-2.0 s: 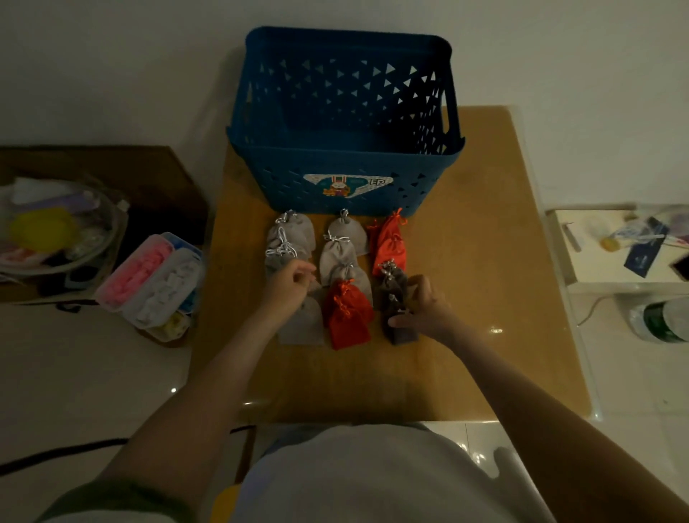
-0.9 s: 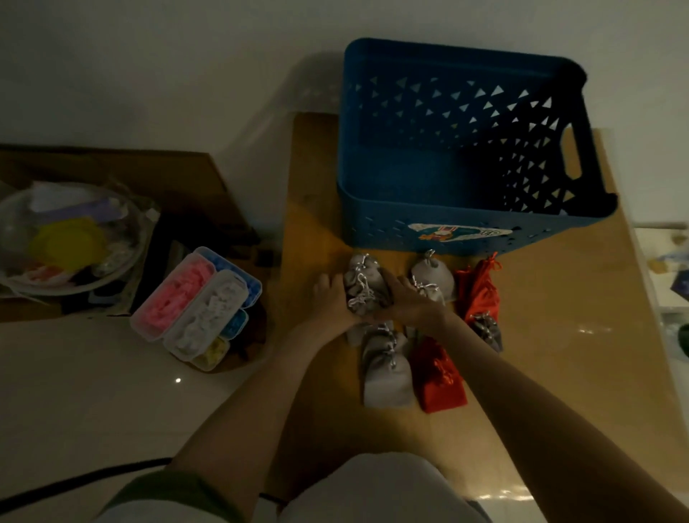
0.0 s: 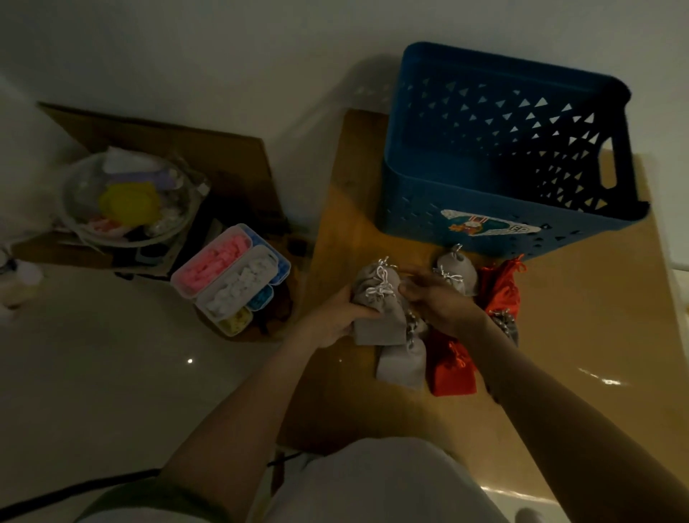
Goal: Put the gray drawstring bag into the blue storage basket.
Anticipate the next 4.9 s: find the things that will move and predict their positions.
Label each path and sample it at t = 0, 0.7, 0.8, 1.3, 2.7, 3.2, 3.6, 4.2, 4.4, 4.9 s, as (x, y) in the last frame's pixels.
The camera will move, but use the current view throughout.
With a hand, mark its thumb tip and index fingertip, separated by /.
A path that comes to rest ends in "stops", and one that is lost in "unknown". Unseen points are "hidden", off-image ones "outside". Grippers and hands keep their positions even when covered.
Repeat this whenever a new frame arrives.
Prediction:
bunch of gray drawstring bags: (379, 302) (392, 233) (403, 224) (421, 202) (446, 226) (428, 236) (422, 220) (424, 233) (419, 226) (432, 217)
left hand: (382, 315)/(376, 285) (396, 246)/(373, 207) (409, 237)/(391, 191) (444, 229)/(403, 179) (400, 194)/(398, 179) (401, 178)/(444, 194) (412, 183)/(429, 181) (405, 187)/(426, 193) (398, 190)/(415, 191) (407, 180)/(421, 183)
right hand: (399, 290)/(392, 272) (411, 232)/(405, 193) (419, 214)/(410, 177) (448, 175)/(450, 168) (480, 242)/(464, 209) (439, 245)/(436, 206) (431, 222)/(457, 200) (448, 228)/(453, 229) (451, 226)/(456, 221) (465, 209)/(472, 215)

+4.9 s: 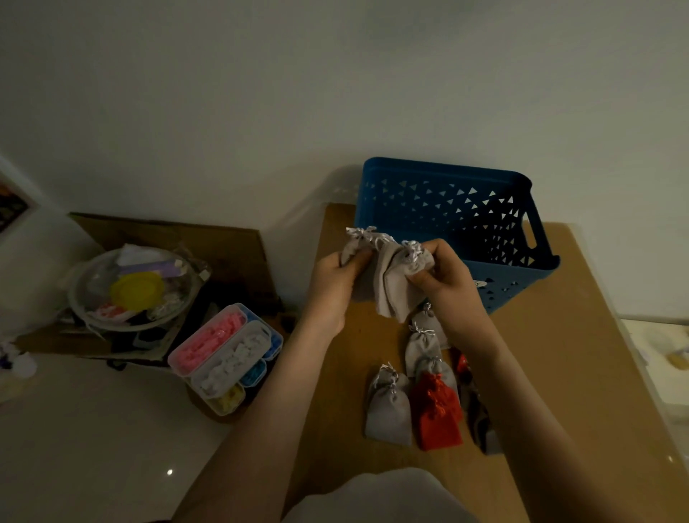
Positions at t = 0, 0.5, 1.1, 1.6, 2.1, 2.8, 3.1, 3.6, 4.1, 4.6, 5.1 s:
bunch of gray drawstring bags: (385, 273) (392, 266) (389, 272) (387, 272) (383, 269) (385, 263) (387, 263) (375, 274) (386, 269) (376, 290) (359, 330)
left hand: (365, 248)/(376, 250) (363, 258)/(384, 251) (360, 248)/(392, 247) (363, 246)/(384, 253) (363, 241)/(387, 245) (360, 248)/(383, 244) (377, 255)/(393, 250) (365, 255)/(381, 253) (379, 261)/(390, 255) (375, 283)/(383, 279) (358, 328)/(361, 320)
right hand: (406, 264)/(411, 268) (410, 259)/(413, 256) (397, 269)/(402, 267) (405, 264)/(407, 262) (403, 260)/(401, 257) (405, 256)/(398, 247) (404, 252)/(397, 234) (390, 258)/(387, 252) (402, 260)/(407, 267) (379, 295)/(394, 276) (383, 396)/(387, 370)

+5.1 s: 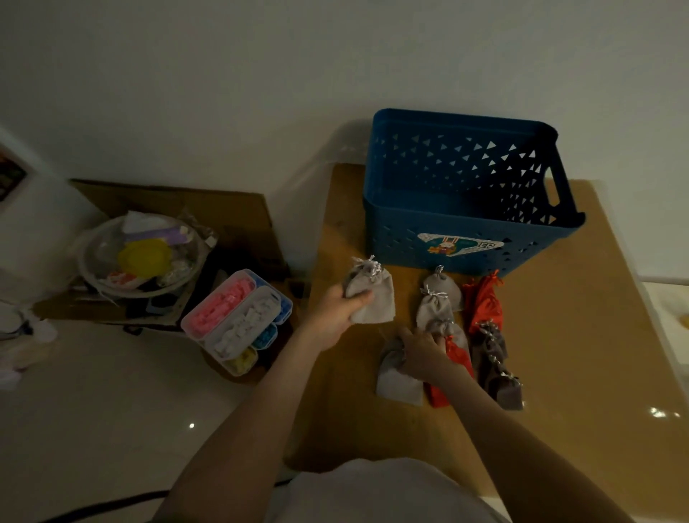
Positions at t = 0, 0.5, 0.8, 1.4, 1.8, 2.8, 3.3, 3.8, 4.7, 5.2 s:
bunch of gray drawstring bags: (370, 292) (360, 266) (373, 248) (378, 217) (395, 212) (396, 175) (390, 202) (393, 191) stops
gray drawstring bag: (399, 375) (385, 294) (385, 263) (383, 232) (396, 223) hidden hidden (398, 214) stops
pair of gray drawstring bags: (438, 316) (438, 316) (438, 316) (438, 316) (438, 316) (438, 316) (438, 316) (438, 316) (432, 322) (416, 310)
left hand: (369, 291)/(372, 283) (360, 266)/(365, 270) (374, 249)/(382, 241) (355, 194)/(385, 198) (386, 194)/(401, 197) (378, 164)/(363, 156) (380, 154)/(372, 159) (343, 198)/(346, 210) (435, 309)/(425, 312) (399, 294)/(404, 296)
right hand: (394, 357)/(397, 332) (383, 291)/(381, 260) (382, 258)/(401, 228) (394, 225)/(395, 208) (398, 213)/(413, 205) (407, 194)/(396, 185) (399, 210)/(412, 207) (443, 165)/(431, 168) (438, 334)/(438, 327) (435, 304)/(430, 298)

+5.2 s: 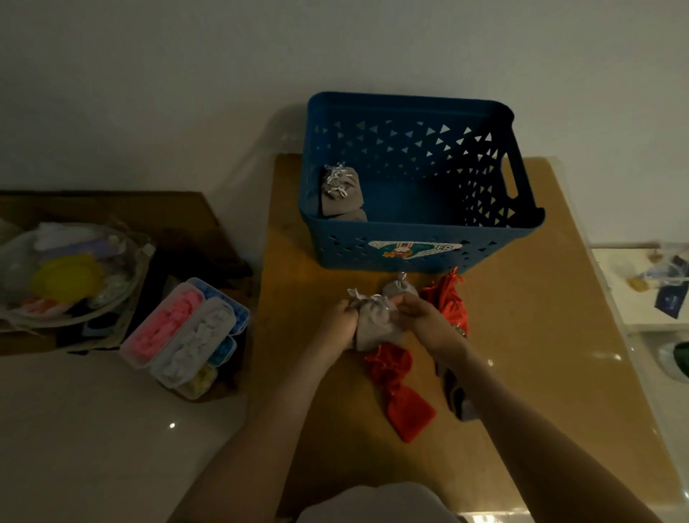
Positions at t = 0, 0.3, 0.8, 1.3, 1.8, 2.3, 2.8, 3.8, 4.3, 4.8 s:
gray drawstring bag: (350, 216) (350, 216) (350, 216) (350, 216) (350, 216) (350, 216) (350, 216) (341, 175) (330, 103) (321, 119)
pair of gray drawstring bags: (375, 321) (365, 320) (349, 313) (322, 294) (287, 266) (290, 189) (323, 161) (325, 144) (309, 127) (298, 145)
gray drawstring bag: (401, 290) (401, 290) (390, 306) (362, 298) (294, 270) (291, 193) hidden hidden hidden hidden
left hand: (353, 308)/(360, 308) (354, 301)/(370, 314) (348, 306)/(342, 301) (316, 294)/(321, 289) (272, 265)/(288, 269) (292, 181)/(289, 167) (315, 149)/(319, 148) (317, 129)/(317, 131) (326, 127)/(324, 109) (306, 136)/(313, 139)
right hand: (392, 316)/(386, 311) (376, 309)/(371, 304) (396, 318)/(406, 305) (367, 310)/(345, 296) (296, 284)/(283, 265) (285, 202)/(299, 179) (328, 169)/(314, 158) (364, 174)/(348, 162) (361, 130)/(348, 104) (337, 111)/(333, 124)

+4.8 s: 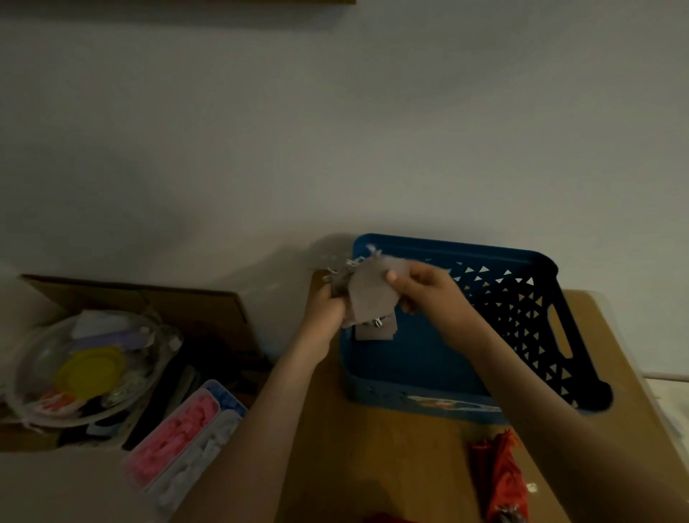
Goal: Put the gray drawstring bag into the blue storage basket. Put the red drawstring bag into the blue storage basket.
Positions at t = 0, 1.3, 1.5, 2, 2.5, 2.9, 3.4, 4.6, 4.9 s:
pair of gray drawstring bags: (342, 283) (375, 336) (375, 339) hidden hidden hidden hidden hidden hidden
red drawstring bag: outside outside outside outside outside (409, 503) (398, 481) (371, 485) (351, 488)
red drawstring bag: outside outside outside outside outside outside outside (376, 502) (356, 501)
left hand: (352, 282)/(358, 283) (347, 291)/(367, 305) (345, 289)/(363, 304) (330, 379)/(333, 379) (359, 492)/(369, 475) (376, 504)/outside (373, 449)/(385, 467) (365, 477)/(364, 472) (348, 477)/(342, 468)
right hand: (388, 273)/(383, 284) (389, 342)/(387, 344) (391, 342)/(389, 338) (410, 325)/(423, 345) (401, 497)/(407, 462) (426, 510)/(426, 493) (402, 511)/(393, 486) outside/(404, 510) outside

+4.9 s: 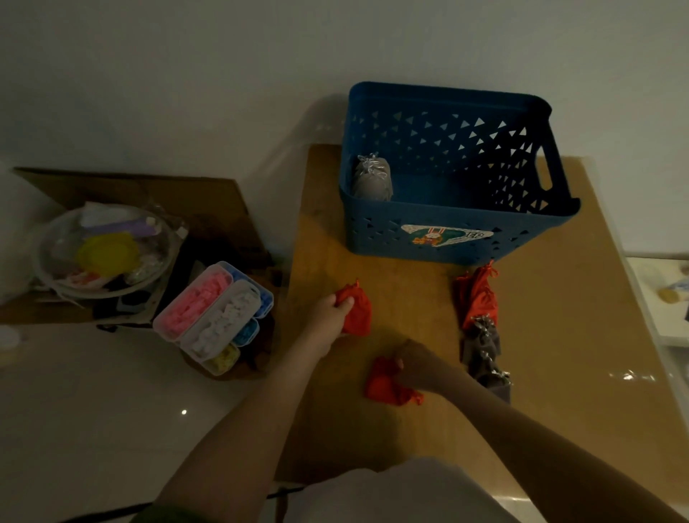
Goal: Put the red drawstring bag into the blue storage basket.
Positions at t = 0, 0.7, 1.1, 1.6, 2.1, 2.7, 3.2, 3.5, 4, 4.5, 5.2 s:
red drawstring bag: (353, 310) (380, 302) hidden hidden hidden hidden hidden hidden hidden hidden hidden
red drawstring bag: (389, 384) (395, 324) (433, 309) (439, 297) (429, 273) (407, 253) (374, 243) hidden hidden hidden hidden
bunch of red drawstring bags: (477, 295) (477, 295) (477, 295) (466, 297) (456, 280) (427, 270) (408, 235) (391, 255) (391, 236) (407, 160) (393, 153)
left hand: (350, 296)/(345, 296) (383, 300)/(384, 305) (437, 301)/(427, 299) (426, 292)/(424, 297) (418, 275)/(416, 275) (414, 254)/(400, 251) (358, 222)/(378, 225) (358, 215)/(378, 226) (374, 204)/(360, 201) (393, 123)/(408, 134) (356, 103)/(354, 110)
right hand: (397, 372)/(397, 363) (393, 299)/(384, 288) (434, 292)/(428, 269) (464, 306)/(479, 294) (458, 286)/(452, 267) (422, 273)/(425, 255) (416, 241)/(407, 237) (393, 258)/(388, 252) (408, 244)/(415, 217) (398, 158)/(405, 140) (406, 163)/(397, 158)

